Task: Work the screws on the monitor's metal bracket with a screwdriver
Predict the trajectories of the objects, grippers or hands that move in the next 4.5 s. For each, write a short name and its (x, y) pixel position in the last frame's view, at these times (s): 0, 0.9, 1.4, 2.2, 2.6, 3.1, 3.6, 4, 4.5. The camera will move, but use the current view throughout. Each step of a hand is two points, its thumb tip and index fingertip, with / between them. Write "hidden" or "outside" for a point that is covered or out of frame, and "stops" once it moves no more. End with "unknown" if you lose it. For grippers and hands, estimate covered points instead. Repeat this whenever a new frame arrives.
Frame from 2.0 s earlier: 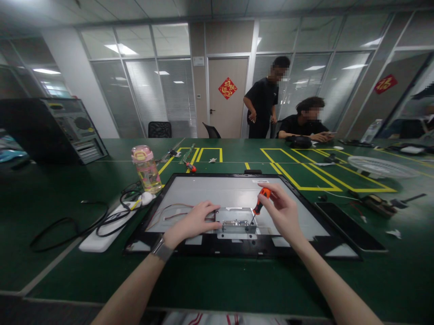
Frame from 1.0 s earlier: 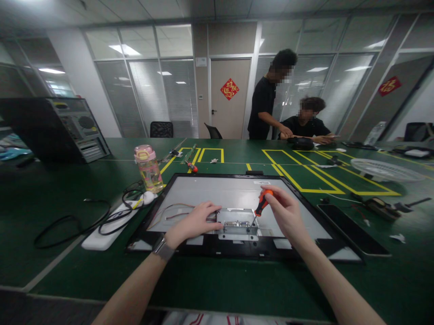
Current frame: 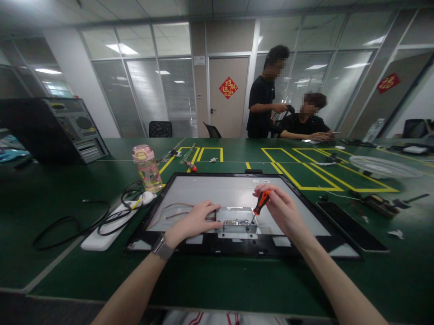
right hand: (259, 198)/(253, 198) (258, 196)/(248, 191) (260, 197)/(250, 196) (259, 198)/(251, 195) (260, 197)/(249, 190) (258, 198)/(249, 185) (252, 201)/(248, 187) (254, 200)/(249, 193) (259, 195)/(253, 191)

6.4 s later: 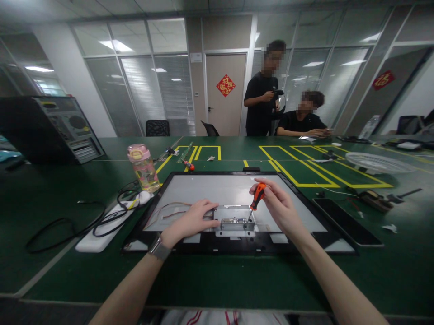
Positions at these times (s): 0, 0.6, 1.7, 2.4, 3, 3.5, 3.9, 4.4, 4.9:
right hand: (255, 195)/(245, 188) (252, 197)/(245, 189) (254, 197)/(247, 186) (257, 197)/(248, 186) (254, 198)/(247, 190) (246, 200)/(251, 194) (255, 197)/(247, 190) (253, 197)/(247, 192) (251, 198)/(247, 192)

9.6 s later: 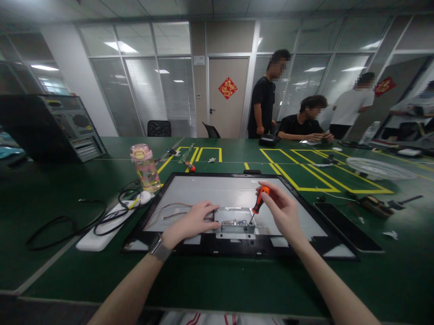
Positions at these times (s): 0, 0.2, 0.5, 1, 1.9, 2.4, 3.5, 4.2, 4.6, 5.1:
orange and black screwdriver: (258, 203) (259, 203) (257, 204) (257, 205) (246, 205) (245, 206) (239, 209) (230, 205) (234, 209) (233, 208)
left hand: (209, 232)/(210, 214) (209, 232)/(210, 215) (209, 232)/(210, 214) (210, 232)/(210, 215) (208, 235)/(210, 214) (208, 235)/(210, 214) (208, 235)/(211, 214) (207, 235)/(210, 217) (205, 223)/(209, 214) (204, 232)/(208, 215)
right hand: (253, 200)/(249, 191) (255, 201)/(249, 192) (247, 205)/(247, 193) (247, 205)/(246, 190) (240, 202)/(244, 196) (240, 204)/(243, 196) (233, 215)/(232, 199) (217, 208)/(211, 193) (226, 207)/(221, 199) (226, 204)/(220, 198)

